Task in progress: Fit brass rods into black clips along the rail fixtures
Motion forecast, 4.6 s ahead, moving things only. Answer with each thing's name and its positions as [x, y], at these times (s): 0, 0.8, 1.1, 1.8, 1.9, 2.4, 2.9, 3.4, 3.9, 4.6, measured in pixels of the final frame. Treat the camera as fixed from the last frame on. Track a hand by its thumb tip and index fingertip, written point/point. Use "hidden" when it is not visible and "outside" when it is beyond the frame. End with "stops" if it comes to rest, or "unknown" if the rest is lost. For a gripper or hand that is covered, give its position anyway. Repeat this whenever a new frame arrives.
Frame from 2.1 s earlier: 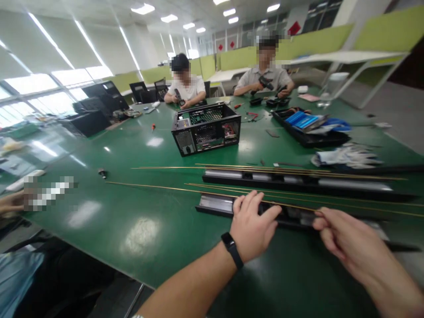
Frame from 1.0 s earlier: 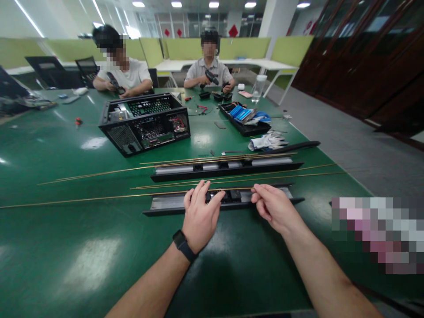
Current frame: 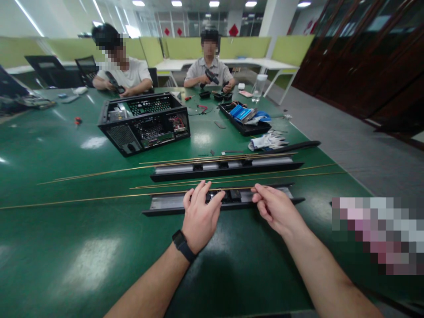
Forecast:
long thin brass rod: [132, 196] [136, 196] [140, 196] [142, 196] [142, 196] [148, 195] [155, 195] [162, 194] [170, 194] [178, 192]
right hand: [254, 183]/[254, 190] [257, 183]/[255, 188] [264, 182]/[263, 187] [260, 182]/[258, 187] [260, 182]/[258, 188] [263, 182]/[261, 186] [268, 183]/[266, 187] [269, 182]/[267, 186] [265, 183]/[263, 187] [263, 183]/[260, 186]

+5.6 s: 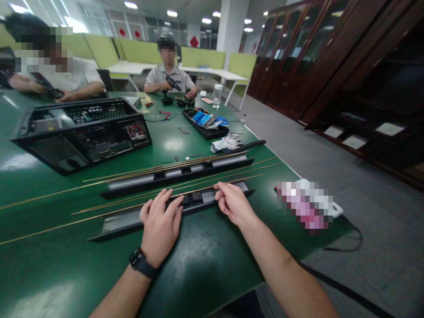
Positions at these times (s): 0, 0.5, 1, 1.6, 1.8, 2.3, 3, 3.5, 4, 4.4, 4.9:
long thin brass rod: [142, 204] [148, 203] [151, 200] [160, 200] [162, 199] [164, 199] [146, 204] [146, 202] [151, 202] [158, 199] [155, 200]

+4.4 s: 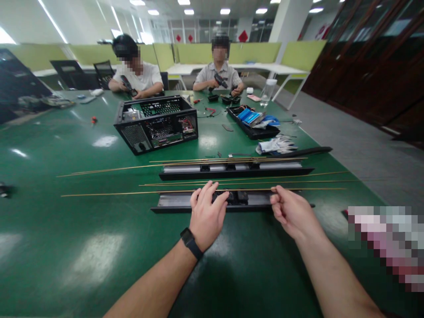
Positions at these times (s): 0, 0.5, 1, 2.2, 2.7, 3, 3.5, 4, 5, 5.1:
long thin brass rod: [203, 190] [202, 190] [206, 190] [231, 192] [232, 192] [231, 192] [229, 191] [229, 191] [204, 191] [203, 191]

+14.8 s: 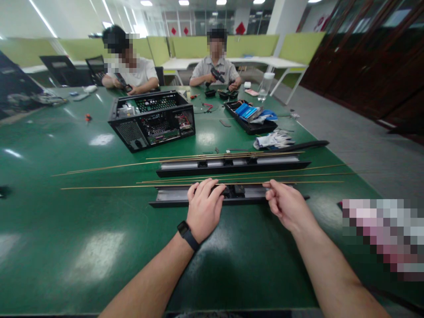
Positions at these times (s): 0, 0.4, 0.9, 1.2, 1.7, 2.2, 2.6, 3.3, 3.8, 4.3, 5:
left hand: [221, 196]/[227, 187] [222, 196]/[225, 182] [223, 195]/[225, 184] [224, 195]/[226, 184] [225, 196]/[227, 182] [232, 208]/[232, 195] [231, 210]/[230, 193] [235, 214]/[230, 192] [233, 214]/[234, 194] [233, 216]/[235, 194] [237, 221]/[236, 193]

